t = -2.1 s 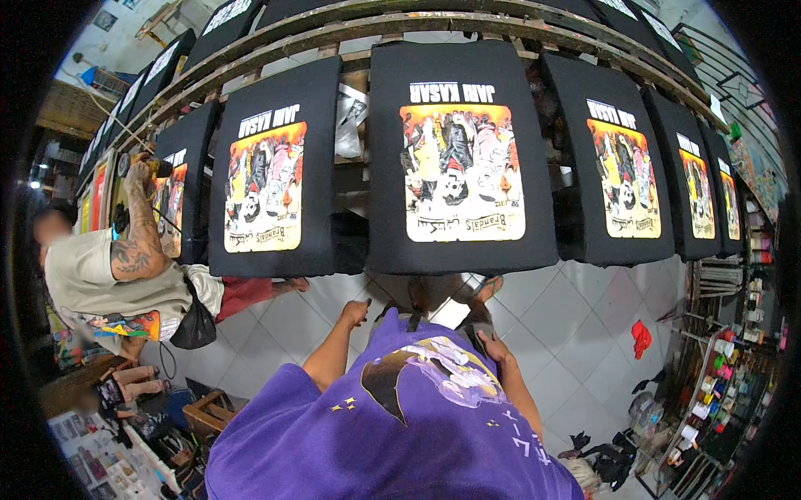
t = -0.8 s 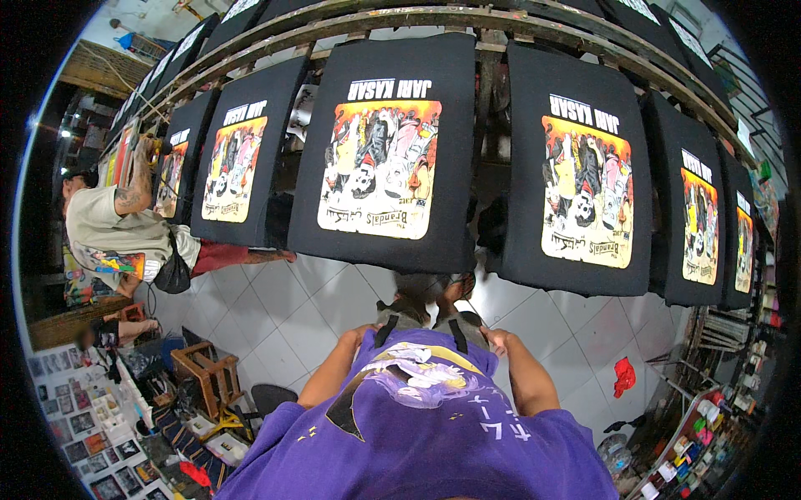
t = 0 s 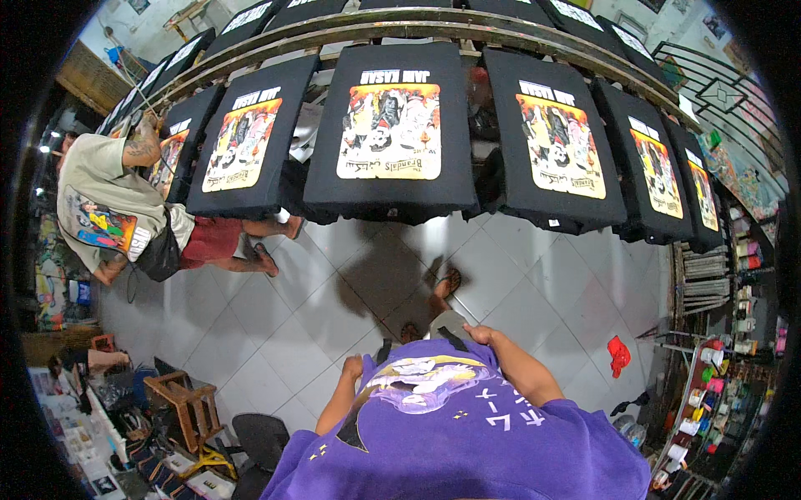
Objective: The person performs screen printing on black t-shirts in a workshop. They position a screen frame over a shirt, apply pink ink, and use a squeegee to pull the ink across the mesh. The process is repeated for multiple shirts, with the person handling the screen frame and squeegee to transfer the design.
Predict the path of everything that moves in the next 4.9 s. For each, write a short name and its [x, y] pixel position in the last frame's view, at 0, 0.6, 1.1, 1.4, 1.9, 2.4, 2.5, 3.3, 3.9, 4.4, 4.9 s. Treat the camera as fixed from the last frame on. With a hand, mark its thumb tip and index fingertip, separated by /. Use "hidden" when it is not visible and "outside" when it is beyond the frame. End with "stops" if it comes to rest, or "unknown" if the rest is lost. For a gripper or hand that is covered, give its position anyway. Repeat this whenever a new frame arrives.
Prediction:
left hand: [364, 358]/[360, 363] [372, 360]/[369, 366] [444, 339]/[434, 340] [481, 348]/[469, 348] [485, 349]/[467, 354] [581, 299]/[567, 302] [593, 289]/[581, 292] [635, 295]/[622, 298] [625, 285]/[619, 295] [662, 272]/[660, 272] [646, 290]/[640, 291]
right hand: [460, 324]/[471, 335] [481, 367]/[480, 371] [516, 408]/[502, 413] [543, 424]/[535, 421] [544, 410]/[533, 421] [599, 391]/[585, 401] [609, 377]/[595, 385] [639, 359]/[629, 371] [675, 328]/[671, 334] [683, 292]/[681, 306] [683, 292]/[678, 296]

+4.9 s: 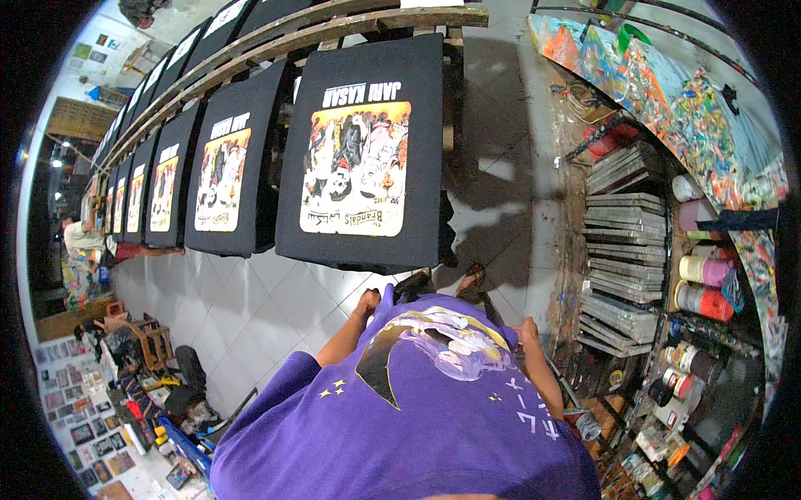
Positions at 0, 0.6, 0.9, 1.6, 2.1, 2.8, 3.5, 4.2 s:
left hand: [385, 299]/[378, 298] [390, 315]/[391, 328] [384, 331]/[386, 345] [332, 365]/[342, 367] [333, 367]/[345, 371] [254, 365]/[272, 358] [253, 372]/[265, 371] [233, 378]/[238, 381]
right hand: [522, 315]/[516, 318] [521, 273]/[526, 289] [514, 269]/[515, 286] [408, 298]/[430, 293] [381, 301]/[400, 301] [281, 270]/[295, 263] [234, 290]/[244, 281] [239, 283]/[245, 281]

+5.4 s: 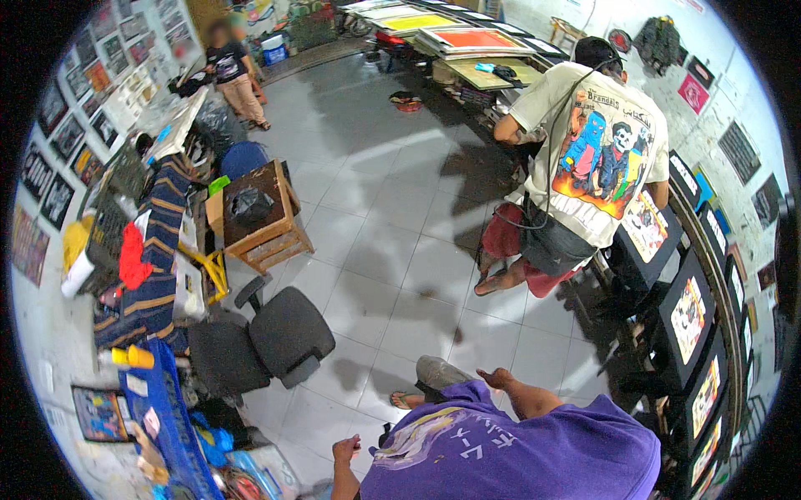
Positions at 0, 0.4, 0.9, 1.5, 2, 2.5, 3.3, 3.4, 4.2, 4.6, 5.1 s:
left hand: [357, 436]/[357, 442] [303, 350]/[314, 360] [309, 299]/[310, 310] [328, 165]/[326, 169] [412, 86]/[417, 81] [460, 75]/[466, 66] [462, 81]/[470, 77] stops
right hand: [474, 376]/[490, 380] [417, 328]/[429, 346] [415, 253]/[435, 259] [418, 204]/[426, 218] [451, 102]/[475, 103] [462, 79]/[483, 77] [461, 81]/[478, 83] [460, 80]/[479, 82] [468, 80]/[487, 81] stops

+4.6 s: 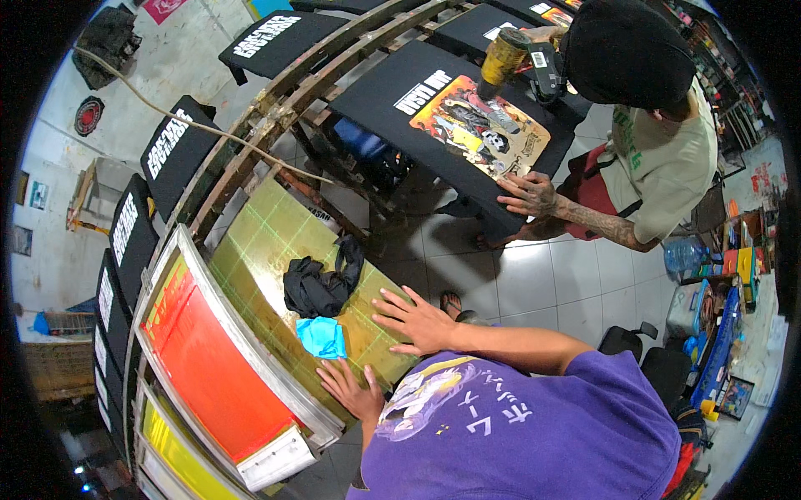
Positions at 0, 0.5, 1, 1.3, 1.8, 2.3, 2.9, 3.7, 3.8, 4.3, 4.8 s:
black rag: [320, 284] [320, 284] [320, 284] [320, 278] [325, 330] [333, 323] stops
small bright blue cloth: [322, 337] [322, 337] [322, 331] [322, 341] [348, 345] [355, 345] stops
left hand: [366, 367]/[339, 357] [366, 370]/[347, 362] [327, 331]/[310, 323] [347, 284]/[310, 269] [326, 328]/[316, 343] [345, 330]/[314, 329] [348, 328]/[317, 326] stops

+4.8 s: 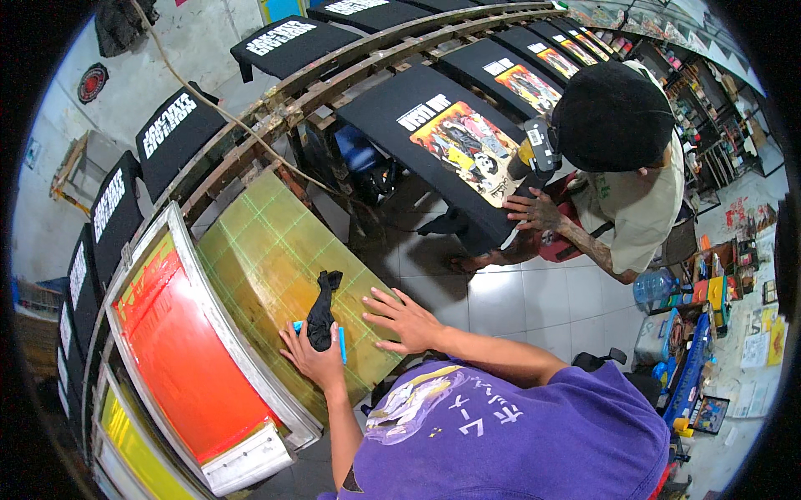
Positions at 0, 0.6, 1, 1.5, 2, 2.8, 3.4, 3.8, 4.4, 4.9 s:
right hand: [380, 345]/[366, 314] [381, 345]/[366, 316] [380, 344]/[365, 316] [375, 341]/[362, 308] [367, 342]/[366, 301] stops

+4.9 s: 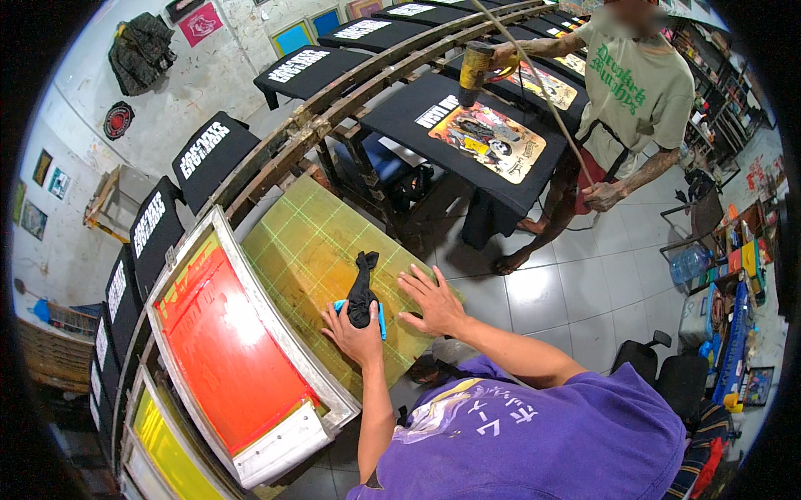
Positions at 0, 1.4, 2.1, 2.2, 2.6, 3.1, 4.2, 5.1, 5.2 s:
left hand: [372, 305]/[346, 303] [372, 304]/[338, 300] [335, 312]/[302, 312] [332, 307]/[295, 314] [413, 293]/[369, 316] [532, 278]/[510, 264] [688, 155]/[686, 161] [731, 100]/[733, 105] [731, 100]/[733, 104]

